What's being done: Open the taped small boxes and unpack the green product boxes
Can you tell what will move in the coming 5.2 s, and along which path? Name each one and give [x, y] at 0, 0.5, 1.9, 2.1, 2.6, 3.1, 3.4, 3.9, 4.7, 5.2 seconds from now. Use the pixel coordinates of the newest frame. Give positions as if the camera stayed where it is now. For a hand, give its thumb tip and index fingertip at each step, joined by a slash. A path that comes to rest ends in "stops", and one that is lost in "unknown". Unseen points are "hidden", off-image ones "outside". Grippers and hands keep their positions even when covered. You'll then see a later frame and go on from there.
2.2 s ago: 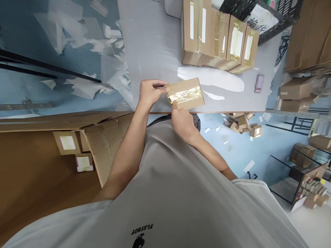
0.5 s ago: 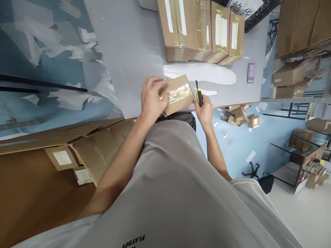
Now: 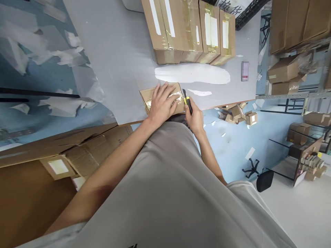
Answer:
small taped cardboard box: [163, 99] [162, 98] [165, 102] [165, 101] [159, 102] [139, 107] [158, 101] [166, 97] [168, 98] [170, 99]
black and yellow utility knife: [188, 103] [186, 103] [187, 111] [187, 111] [195, 112] [174, 99] [186, 95] [176, 91] [159, 101] [175, 98]
left hand: [180, 101]/[181, 99] [180, 101]/[181, 99] [179, 104]/[182, 101] [180, 105]/[182, 101] [172, 106]/[173, 100] [119, 117]/[118, 103] [132, 110]/[136, 100] [154, 106]/[148, 94] [155, 107]/[151, 96] [155, 106]/[152, 97]
right hand: [187, 105]/[188, 97] [186, 107]/[187, 98] [189, 116]/[190, 109] [189, 117]/[189, 112] [191, 111]/[190, 110] [166, 98]/[172, 105] [180, 96]/[184, 104] [173, 94]/[174, 89] [164, 103]/[155, 101] [181, 99]/[176, 99]

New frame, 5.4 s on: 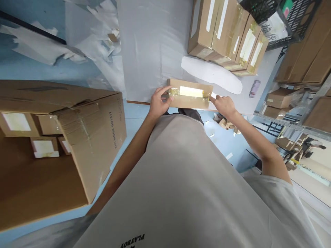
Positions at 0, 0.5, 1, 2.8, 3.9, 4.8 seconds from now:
small taped cardboard box: [189, 94] [189, 94] [185, 94] [196, 91] [200, 92] [200, 93]
black and yellow utility knife: [209, 99] [212, 98] [208, 98] [214, 88] [189, 99] [188, 104]
left hand: [175, 96]/[173, 86] [173, 95]/[168, 87] [178, 92]/[170, 78] unknown
right hand: [219, 102]/[210, 97] [216, 100]/[213, 98] [209, 99]/[204, 96] [211, 88]/[212, 81] [190, 103]/[188, 94] [194, 112]/[191, 103]

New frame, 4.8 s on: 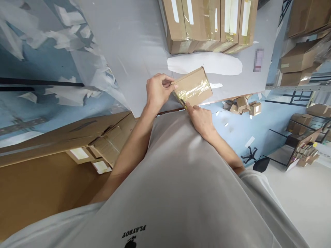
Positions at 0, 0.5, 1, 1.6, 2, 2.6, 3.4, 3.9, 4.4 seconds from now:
black and yellow utility knife: [184, 104] [186, 102] [181, 99] [186, 107] [184, 107] [214, 93] [210, 93] stops
left hand: [178, 85]/[174, 82] [177, 87]/[173, 83] [175, 88]/[172, 83] [177, 87]/[174, 84] [177, 84]/[173, 82] [206, 94]/[206, 89] [207, 102]/[207, 87] [206, 103]/[207, 90] [206, 103]/[207, 91]
right hand: [190, 110]/[186, 102] [189, 107]/[184, 96] [185, 105]/[182, 95] [193, 116]/[187, 104] [192, 115]/[184, 104] [211, 94]/[209, 93] [210, 95]/[210, 91] [210, 97]/[210, 98] [211, 98]/[210, 98]

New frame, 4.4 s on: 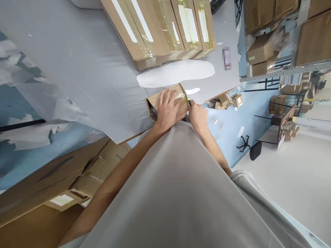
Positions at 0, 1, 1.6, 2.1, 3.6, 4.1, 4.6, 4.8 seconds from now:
small taped cardboard box: [168, 103] [159, 105] [157, 103] [161, 103] [164, 93] [167, 90] stops
black and yellow utility knife: [189, 103] [207, 83] [213, 75] stops
left hand: [187, 111]/[185, 99] [153, 111]/[122, 108] [154, 103]/[139, 104] [165, 98]/[149, 101] [168, 111]/[168, 107] [175, 111]/[172, 105] [163, 117]/[155, 106] [162, 114]/[158, 105]
right hand: [190, 105]/[190, 105] [206, 88]/[206, 81] [197, 79]/[196, 74] [171, 98]/[164, 96] [171, 66]/[171, 63] [178, 94]/[173, 95] [194, 100]/[191, 91] [194, 101]/[190, 91]

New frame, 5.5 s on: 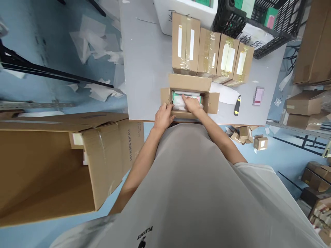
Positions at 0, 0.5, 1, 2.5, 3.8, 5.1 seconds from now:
green and pink product box: [185, 98] [185, 98] [186, 99] [191, 98] [193, 96] [180, 98]
left hand: [174, 116]/[174, 106] [183, 110]/[184, 108] [183, 105]/[181, 99] [184, 102]/[182, 101] [177, 89]/[172, 87] [182, 75]/[177, 74]
right hand: [188, 106]/[182, 97] [186, 108]/[185, 108] [195, 103]/[197, 103] [192, 100]/[197, 98] [200, 110]/[206, 98] [184, 114]/[183, 104]

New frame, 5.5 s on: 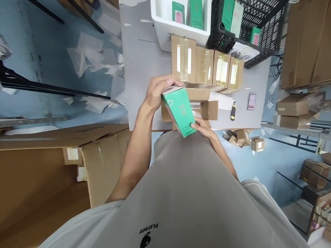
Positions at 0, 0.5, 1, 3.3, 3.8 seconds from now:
green and pink product box: [180, 110] [179, 106] [185, 103] [186, 97] [190, 101]
left hand: [177, 76]/[178, 88] [176, 64]/[176, 82] [172, 72]/[174, 77] [190, 117]/[177, 105] [188, 119]/[180, 106]
right hand: [188, 125]/[181, 120] [181, 119]/[186, 108] [191, 114]/[189, 105] [191, 81]/[192, 79] [196, 82]/[191, 79]

